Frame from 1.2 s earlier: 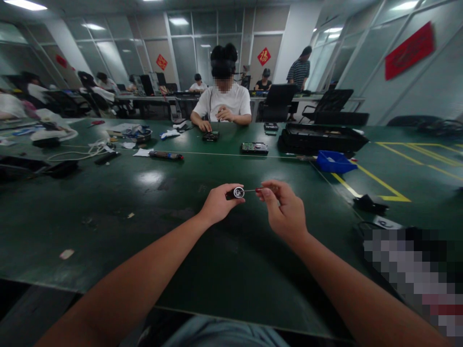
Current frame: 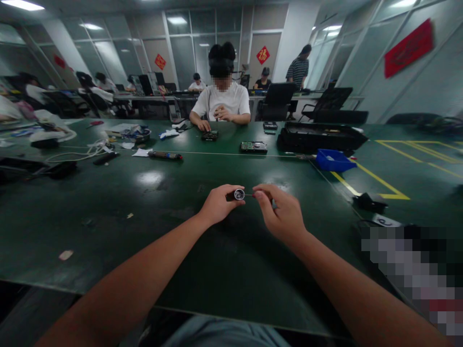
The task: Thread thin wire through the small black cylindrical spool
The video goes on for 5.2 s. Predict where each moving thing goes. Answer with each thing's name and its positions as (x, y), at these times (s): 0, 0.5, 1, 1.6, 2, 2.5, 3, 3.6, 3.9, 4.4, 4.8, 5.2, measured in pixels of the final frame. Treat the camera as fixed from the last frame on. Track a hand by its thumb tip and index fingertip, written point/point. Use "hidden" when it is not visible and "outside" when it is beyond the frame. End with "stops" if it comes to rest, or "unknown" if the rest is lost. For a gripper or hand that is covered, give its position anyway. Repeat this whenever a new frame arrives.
thin wire tool with red handle: (260, 196) (266, 186) (268, 186) (260, 192) (260, 191) (262, 189) (260, 192) (297, 177) (388, 203) (365, 194) (266, 182) (263, 187)
right hand: (257, 194)/(254, 191) (274, 179)/(268, 181) (277, 177)/(270, 183) (264, 191)/(259, 187) (263, 188)/(260, 185) (269, 185)/(264, 184) (260, 192)/(258, 186) (290, 175)/(285, 168) (321, 199)/(357, 185) (343, 190)/(350, 183) (271, 171)/(268, 177) (264, 181)/(262, 182)

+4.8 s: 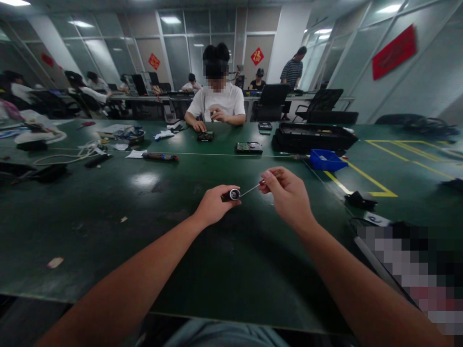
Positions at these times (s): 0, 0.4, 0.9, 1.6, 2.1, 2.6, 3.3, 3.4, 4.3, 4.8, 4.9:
thin wire tool with red handle: (260, 183) (258, 187) (256, 194) (258, 192) (261, 187) (260, 189) (256, 193) stops
right hand: (265, 172)/(263, 178) (259, 182)/(257, 183) (250, 194)/(248, 193) (255, 189)/(253, 190) (270, 180)/(263, 183) (268, 183)/(262, 184) (256, 192)/(253, 190) (257, 191)/(254, 191) (268, 183)/(262, 186) (267, 184)/(262, 185) (261, 185)/(260, 188)

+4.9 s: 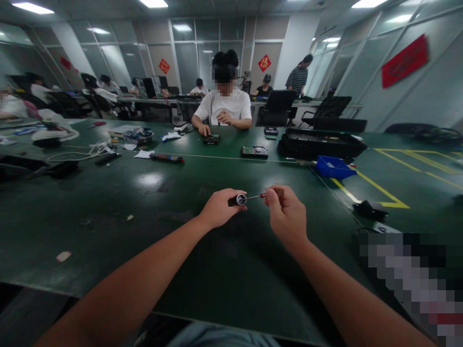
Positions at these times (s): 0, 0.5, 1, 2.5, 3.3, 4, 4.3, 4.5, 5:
right hand: (268, 190)/(267, 193) (265, 195)/(259, 196) (275, 186)/(267, 190) (269, 191)/(263, 190) (269, 190)/(265, 191) (257, 199)/(258, 198) (260, 198)/(255, 197) (265, 194)/(261, 190) (280, 185)/(271, 189)

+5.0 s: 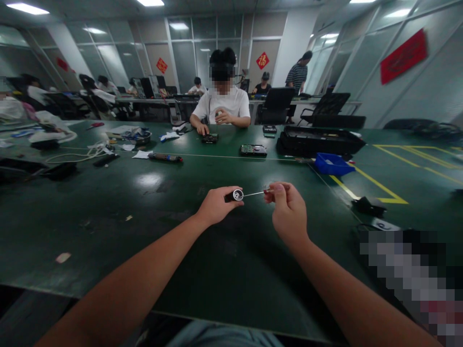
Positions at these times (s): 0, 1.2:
right hand: (277, 183)/(268, 187) (263, 192)/(260, 190)

